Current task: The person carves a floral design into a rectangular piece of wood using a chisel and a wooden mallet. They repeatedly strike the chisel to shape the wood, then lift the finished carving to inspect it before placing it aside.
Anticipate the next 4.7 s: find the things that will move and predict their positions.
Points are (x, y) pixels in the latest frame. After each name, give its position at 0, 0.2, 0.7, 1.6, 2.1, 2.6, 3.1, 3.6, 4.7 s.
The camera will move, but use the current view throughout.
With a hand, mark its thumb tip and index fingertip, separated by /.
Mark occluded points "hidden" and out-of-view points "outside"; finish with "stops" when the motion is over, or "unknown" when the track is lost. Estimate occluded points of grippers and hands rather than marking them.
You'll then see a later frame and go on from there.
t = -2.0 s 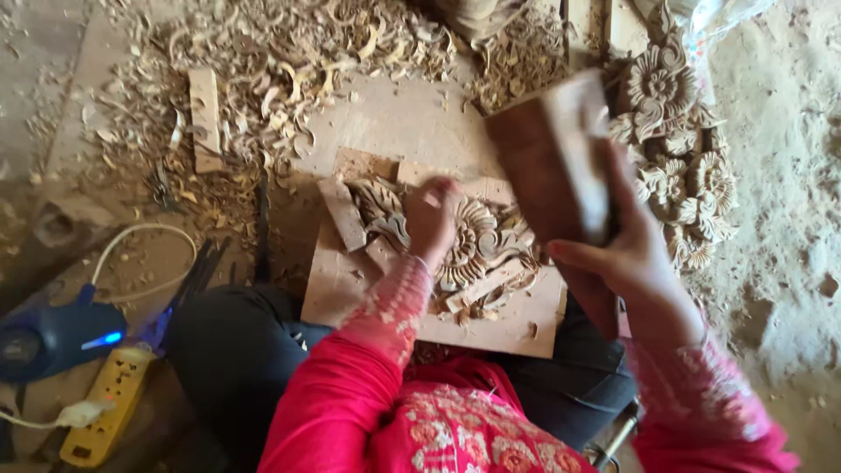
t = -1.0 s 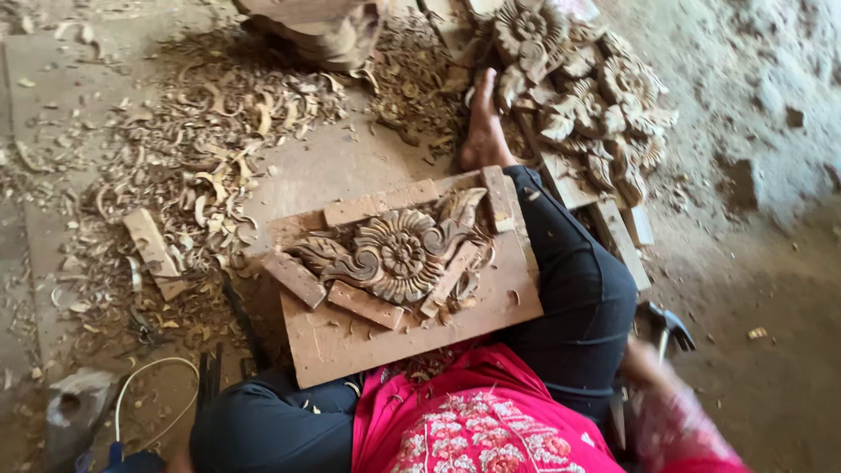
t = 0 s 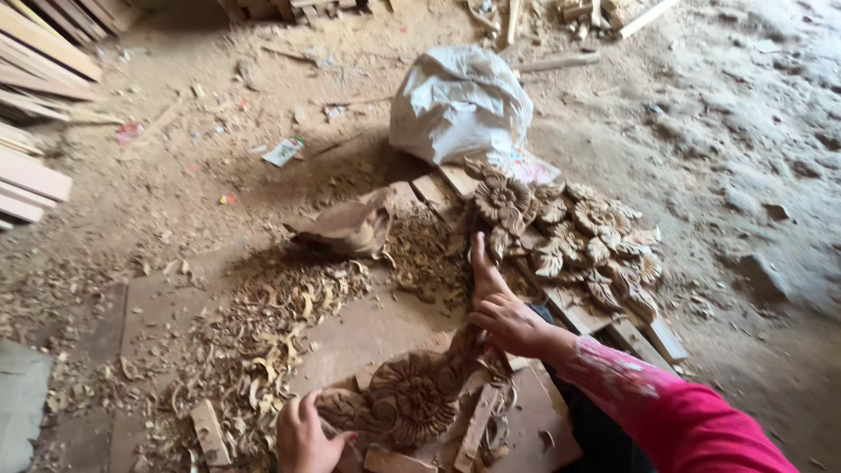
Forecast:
carved wooden floral piece: (405, 392) (406, 402) (423, 377) (410, 396) (426, 415) (419, 429) (420, 438) (428, 429) (431, 449)
left hand: (354, 436)/(316, 387) (340, 452)/(324, 409) (360, 432)/(358, 414) (417, 460)/(410, 432) outside/(421, 448) outside/(411, 447) outside/(416, 450) outside/(421, 452) outside/(424, 445)
right hand: (488, 341)/(469, 319) (495, 367)/(480, 341) (502, 373)/(495, 356) (499, 467)/(476, 456) (471, 416)/(451, 412) (464, 422)/(464, 399) (459, 436)/(459, 428) (472, 356)/(470, 342) (413, 443)/(398, 431)

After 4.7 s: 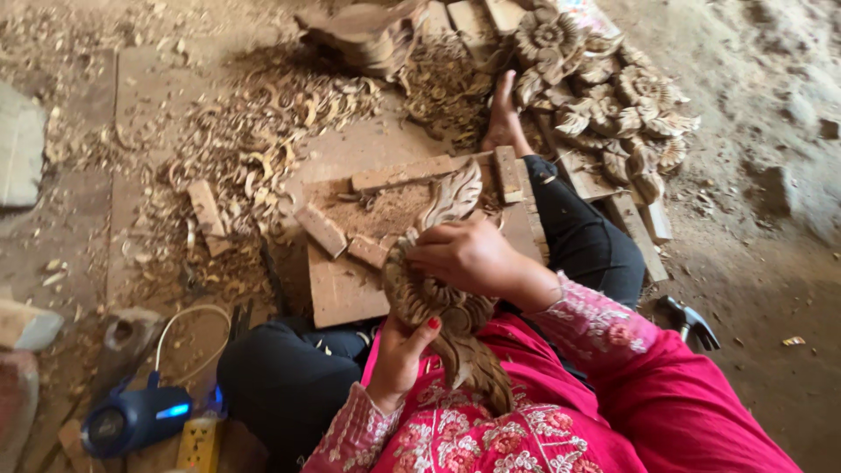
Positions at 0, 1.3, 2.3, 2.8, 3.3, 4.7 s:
carved wooden floral piece: (440, 282) (624, 78) (625, 91) stops
wooden work board with nailed blocks: (414, 236) (422, 215) (425, 226) (424, 237) (420, 201) (420, 97)
left hand: (432, 321)/(428, 289) (393, 255)/(361, 231) (403, 309)/(403, 255) (408, 310)/(405, 267) (391, 259)/(395, 210) (376, 15)/(350, 26)
right hand: (425, 273)/(413, 258) (599, 138)/(586, 149) (473, 298)/(450, 255) (469, 299)/(456, 260) (458, 256)/(449, 219) (453, 10)/(473, 5)

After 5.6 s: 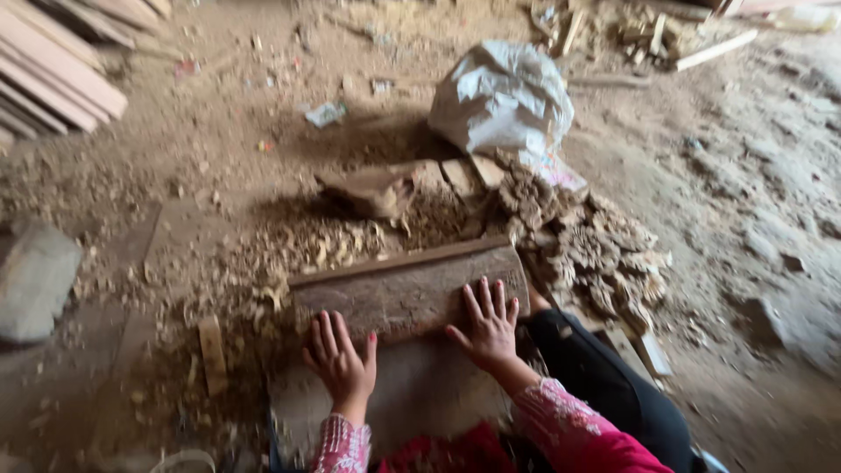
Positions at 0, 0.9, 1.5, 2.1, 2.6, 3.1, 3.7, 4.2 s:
wooden work board with nailed blocks: (407, 300) (396, 356) (379, 317) (390, 355) (369, 332) (408, 358) (434, 386) (420, 411)
left hand: (373, 332)/(335, 311) (393, 312)/(358, 304) (286, 352)/(264, 381) (361, 385)/(323, 392) (387, 303)/(378, 295) (458, 446)/(450, 407) (381, 466)/(356, 436) outside
right hand: (448, 327)/(467, 284) (480, 380)/(499, 359) (469, 340)/(501, 306) (490, 320)/(496, 322) (480, 280)/(471, 280) (472, 297)/(475, 309) (515, 391)/(512, 406) outside/(495, 461)

